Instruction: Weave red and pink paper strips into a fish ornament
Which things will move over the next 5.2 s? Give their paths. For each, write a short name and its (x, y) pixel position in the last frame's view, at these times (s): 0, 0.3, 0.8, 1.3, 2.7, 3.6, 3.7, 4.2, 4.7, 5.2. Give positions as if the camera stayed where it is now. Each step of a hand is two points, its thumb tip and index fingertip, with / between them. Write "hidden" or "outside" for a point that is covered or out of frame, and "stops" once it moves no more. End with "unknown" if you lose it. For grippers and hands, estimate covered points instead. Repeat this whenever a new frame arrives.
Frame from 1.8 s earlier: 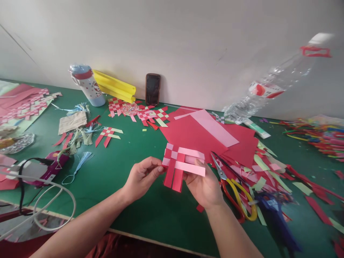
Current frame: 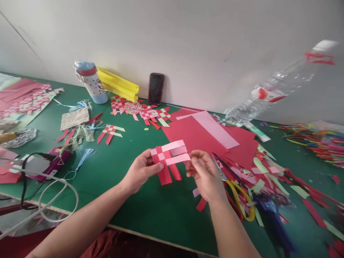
red and pink woven paper fish: (168, 158) (169, 163) (178, 189) (164, 191) (167, 196) (163, 207) (162, 206) (162, 209) (156, 184) (161, 185)
left hand: (165, 163)/(163, 153) (168, 170)/(166, 158) (177, 206)/(178, 182) (162, 209)/(162, 185) (168, 214)/(167, 193) (165, 205)/(166, 209) (164, 203)/(165, 205) (168, 215)/(163, 203) (151, 175)/(150, 175) (160, 193)/(156, 176)
right hand: (193, 157)/(192, 155) (176, 171)/(172, 163) (184, 190)/(183, 193) (176, 199)/(175, 205) (200, 190)/(204, 180) (178, 197)/(177, 199) (180, 197)/(180, 189) (173, 200)/(179, 181) (192, 204)/(187, 187) (158, 207)/(157, 200)

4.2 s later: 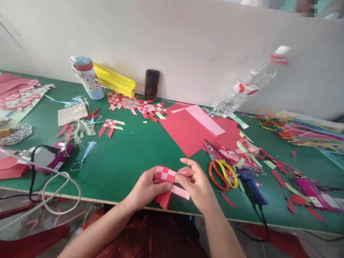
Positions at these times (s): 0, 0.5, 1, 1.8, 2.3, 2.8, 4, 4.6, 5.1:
red and pink woven paper fish: (169, 182) (162, 163) (165, 165) (170, 164) (168, 164) (165, 166) (160, 165) (158, 179) (158, 178)
left hand: (175, 184)/(168, 178) (158, 155)/(156, 158) (167, 169)/(160, 159) (156, 157)/(157, 159) (163, 170)/(155, 154) (155, 158)/(152, 154) (158, 172)/(144, 148) (148, 188)/(156, 180) (157, 204)/(160, 189)
right hand: (177, 174)/(180, 161) (193, 173)/(187, 164) (165, 181)/(162, 178) (164, 182)/(163, 181) (162, 179)/(163, 183) (164, 182)/(168, 192) (162, 181)/(165, 193) (183, 178)/(181, 177) (169, 170)/(169, 158)

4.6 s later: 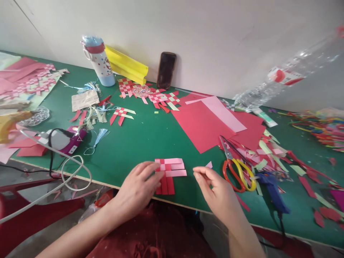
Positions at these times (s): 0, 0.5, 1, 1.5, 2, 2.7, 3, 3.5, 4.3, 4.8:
left hand: (158, 181)/(166, 173) (165, 197)/(170, 182) (165, 198)/(172, 185) (164, 198)/(172, 185) (164, 197)/(172, 185) (165, 202)/(172, 183) (159, 201)/(166, 188) (155, 205)/(162, 189) stops
right hand: (196, 175)/(193, 173) (180, 164)/(180, 152) (186, 161)/(183, 153) (175, 163)/(175, 164) (183, 158)/(180, 156) (181, 175)/(176, 168) (182, 177)/(178, 165) (163, 182)/(157, 181) (165, 176)/(162, 167) (166, 182)/(160, 178)

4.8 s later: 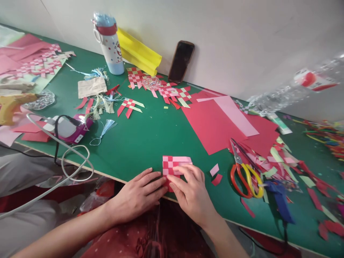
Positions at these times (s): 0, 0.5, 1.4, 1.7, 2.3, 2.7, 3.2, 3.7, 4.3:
red and pink woven paper fish: (175, 170) (175, 170) (175, 170) (175, 170) (176, 170) (176, 170) (179, 173) (187, 178) (193, 183)
left hand: (159, 200)/(168, 188) (159, 201)/(168, 190) (161, 184)/(168, 179) (168, 185)/(172, 175) (175, 162)/(174, 160) (171, 161)/(176, 159) (175, 164)/(175, 162) (183, 173)/(183, 163) (188, 182)/(185, 179)
right hand: (173, 181)/(168, 177) (174, 179)/(168, 174) (192, 171)/(187, 163) (185, 174)/(181, 167) (195, 165)/(195, 162) (188, 165)/(189, 168) (191, 168)/(191, 170) (197, 170)/(197, 171) (200, 170)/(200, 166)

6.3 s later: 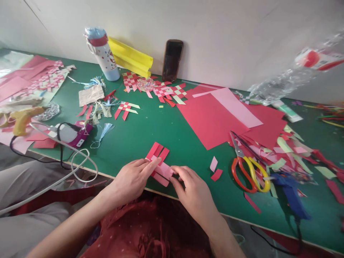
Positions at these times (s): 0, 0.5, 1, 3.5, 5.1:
blue hot glue gun: (289, 192) (289, 192) (289, 192) (265, 194) (191, 172)
left hand: (143, 173)/(163, 158) (141, 169)/(153, 168) (152, 167)/(157, 163) (153, 165)/(149, 171) (147, 164)/(155, 167)
right hand: (173, 176)/(170, 170) (171, 176)/(169, 169) (165, 172)/(169, 172) (253, 205)/(242, 191) (193, 174)/(187, 176)

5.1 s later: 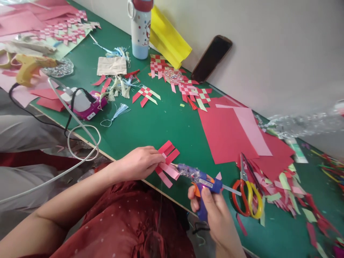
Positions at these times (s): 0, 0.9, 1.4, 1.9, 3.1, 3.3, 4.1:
red and pink woven paper fish: (166, 162) (166, 163) (165, 162) (165, 162) (167, 160) (167, 160) (172, 167)
blue hot glue gun: (201, 183) (305, 230) (258, 206) stops
left hand: (159, 161)/(164, 166) (160, 181)/(163, 170) (160, 187)/(165, 172) (163, 190)/(167, 175) (153, 178)/(158, 164) (153, 180)/(158, 164) (167, 176)/(171, 162)
right hand: (205, 186)/(195, 185) (273, 216)/(313, 217) (256, 206)/(275, 199) (181, 171)/(181, 171) (165, 178)/(162, 164) (166, 181)/(164, 165) (181, 176)/(174, 162)

